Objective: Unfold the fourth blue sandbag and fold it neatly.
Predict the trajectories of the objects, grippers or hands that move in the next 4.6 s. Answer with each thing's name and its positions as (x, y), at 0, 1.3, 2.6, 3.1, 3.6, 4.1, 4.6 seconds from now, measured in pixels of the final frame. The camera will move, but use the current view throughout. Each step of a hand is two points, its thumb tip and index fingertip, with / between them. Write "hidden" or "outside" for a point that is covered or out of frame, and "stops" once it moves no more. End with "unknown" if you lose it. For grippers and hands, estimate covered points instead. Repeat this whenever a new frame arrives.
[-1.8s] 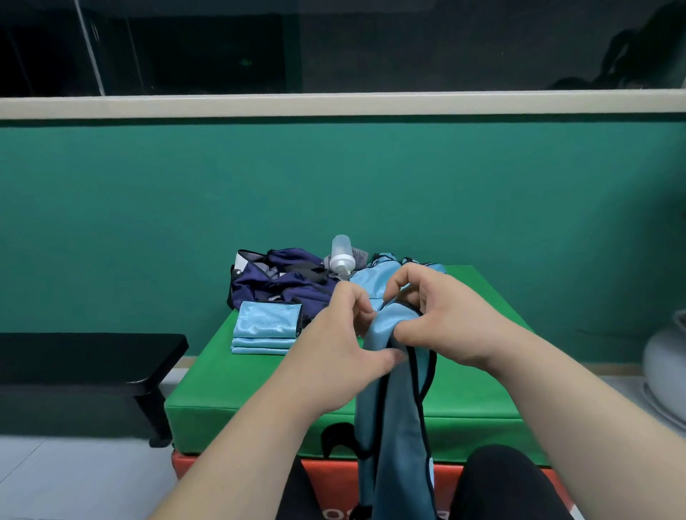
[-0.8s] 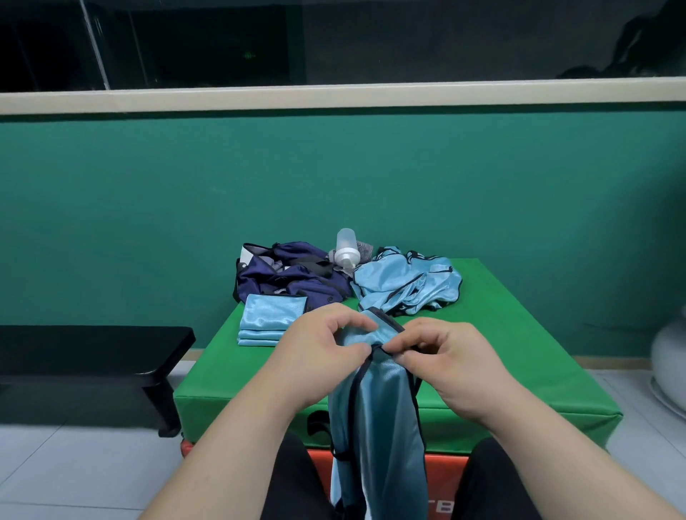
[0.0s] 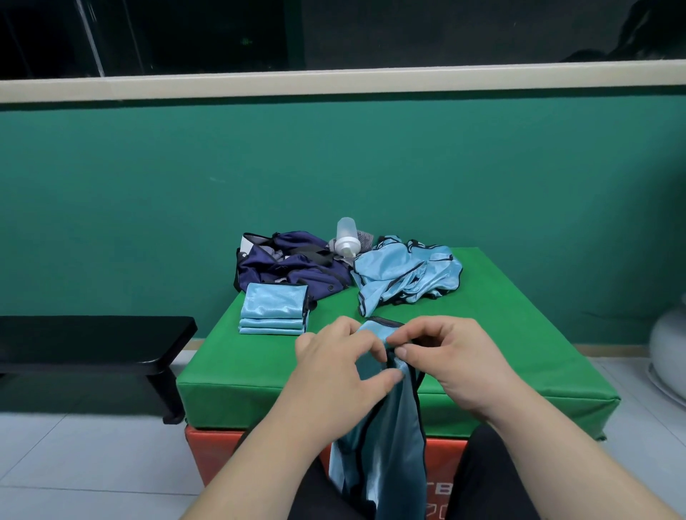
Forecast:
light blue fabric sandbag vest with black trim: (384, 434) (380, 433) (379, 387) (380, 373) (398, 350) (408, 304) (430, 272)
left hand: (406, 370)/(385, 358) (363, 342)/(363, 342) (284, 260)/(301, 267) (257, 243)/(280, 245) (251, 232)/(275, 234) (259, 179)/(277, 188) (266, 125)/(280, 138)
right hand: (394, 351)/(388, 343) (397, 354)/(410, 371) (452, 341)/(443, 337) (469, 320)/(463, 320) (512, 267)/(502, 268) (539, 185)/(545, 189) (604, 109)/(603, 113)

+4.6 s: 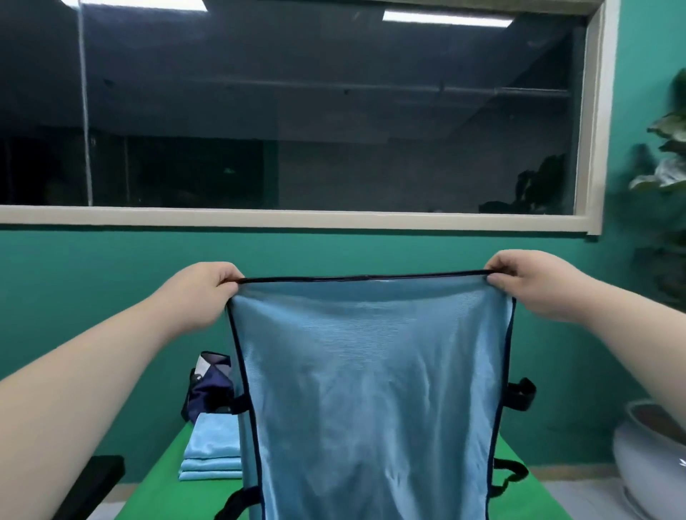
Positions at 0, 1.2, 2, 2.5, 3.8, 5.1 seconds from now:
light blue fabric sandbag vest with black trim: (373, 413) (362, 338) (383, 334) (387, 498) outside (371, 511)
left hand: (235, 282)/(246, 292) (276, 271)/(280, 271) (278, 328)/(285, 324) (261, 487)/(272, 482) (264, 454)/(271, 456) (288, 433)/(293, 431)
right hand: (488, 278)/(487, 281) (436, 271)/(436, 269) (471, 324)/(471, 318) (518, 481)/(516, 475) (487, 454)/(487, 444) (424, 436)/(429, 427)

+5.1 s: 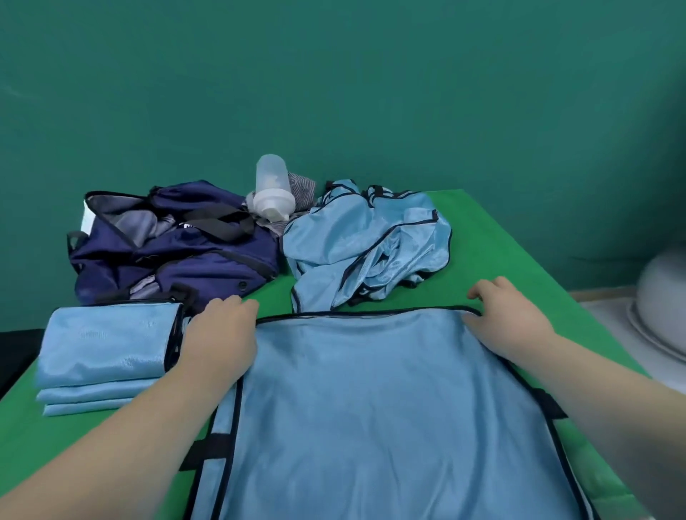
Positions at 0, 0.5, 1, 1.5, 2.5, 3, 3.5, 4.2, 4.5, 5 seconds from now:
light blue fabric sandbag vest with black trim: (381, 429) (378, 448) (395, 483) (388, 459) (379, 470) (374, 471) (372, 460) (373, 470) (386, 492) (372, 467)
left hand: (238, 325)/(247, 319) outside/(291, 502) outside outside outside outside outside outside outside (187, 451)/(190, 463)
right hand: (465, 313)/(472, 297) (464, 473)/(456, 458) outside outside outside/(391, 517) outside outside/(539, 501) outside outside (599, 431)/(561, 409)

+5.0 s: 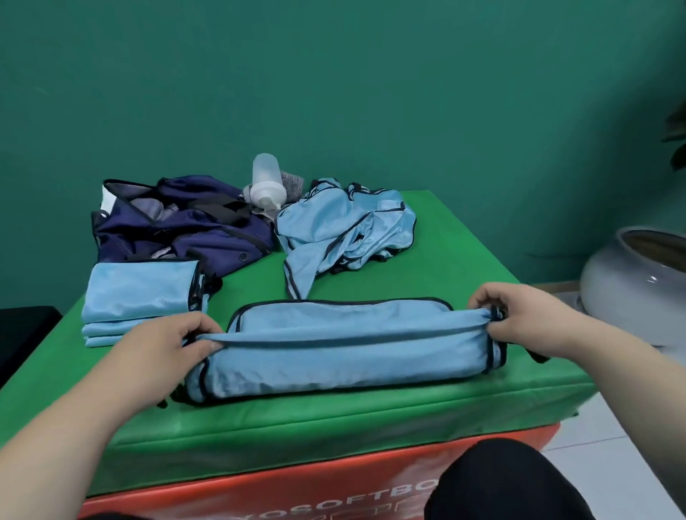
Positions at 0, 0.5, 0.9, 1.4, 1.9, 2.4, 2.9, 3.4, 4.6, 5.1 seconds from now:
light blue fabric sandbag vest with black trim: (345, 352) (348, 333) (343, 333) (338, 332) (335, 334) (342, 331) (335, 339) (314, 335) (360, 241) (373, 91)
left hand: (217, 342)/(221, 345) (267, 300)/(264, 281) (282, 335)/(280, 309) (272, 345)/(257, 353) (248, 342)/(252, 310) (238, 374)/(233, 357) (243, 405)/(230, 397) (221, 355)/(231, 344) (261, 134)/(283, 71) outside
right hand: (496, 331)/(472, 316) (429, 293)/(425, 269) (415, 328)/(419, 296) (405, 325)/(406, 292) (403, 346)/(403, 305) (314, 328)/(305, 301) (266, 317)/(245, 318) (264, 299)/(248, 303) (403, 116)/(398, 50) outside

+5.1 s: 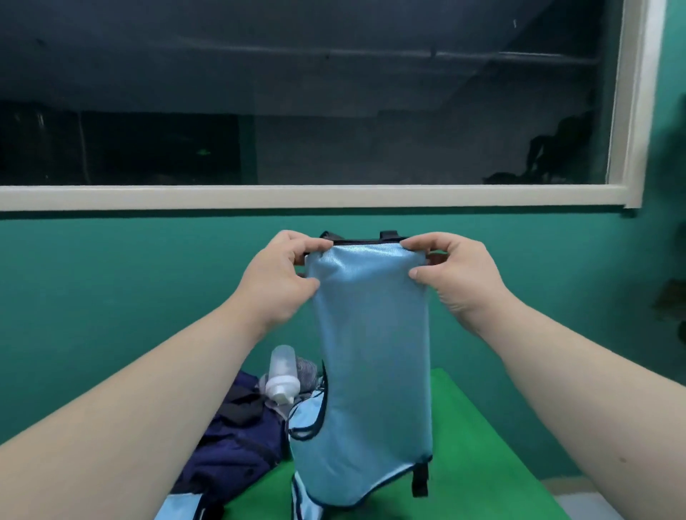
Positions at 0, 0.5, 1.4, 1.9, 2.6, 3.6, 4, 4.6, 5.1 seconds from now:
light blue fabric sandbag vest with black trim: (370, 370) outside outside outside outside outside outside outside outside
left hand: (313, 279)/(334, 245) outside outside outside outside outside outside outside (377, 514)/(380, 510)
right hand: (412, 277)/(402, 250) outside outside outside outside outside (334, 512)/(330, 509) outside/(429, 511) (429, 513)/(428, 501)

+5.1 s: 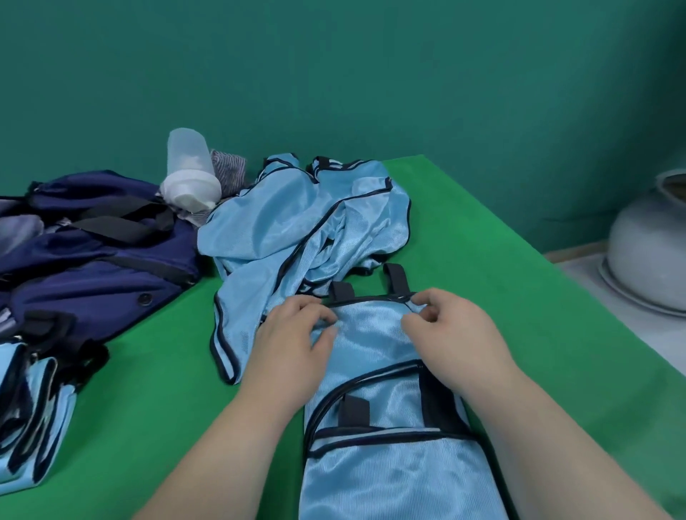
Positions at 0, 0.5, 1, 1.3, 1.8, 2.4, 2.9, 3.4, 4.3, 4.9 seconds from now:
light blue fabric sandbag vest with black trim: (388, 418) (387, 418) (383, 415) (381, 411) (384, 411) (386, 412) (386, 425) (392, 458) (393, 474) (386, 449)
left hand: (335, 322)/(339, 318) (333, 332)/(351, 306) (331, 333)/(345, 282) (336, 306)/(340, 254) (367, 336)/(379, 312) (373, 335)/(384, 294) (314, 360)/(333, 334) (332, 487)/(334, 427) (318, 476)/(316, 489) (316, 433)/(329, 423)
right hand: (410, 314)/(407, 299) (401, 318)/(400, 316) (405, 311)/(408, 304) (409, 310)/(403, 293) (412, 299)/(412, 290) (402, 315)/(395, 285) (432, 316)/(417, 285) (454, 472)/(451, 418) (451, 464)/(441, 446) (436, 434)/(422, 396)

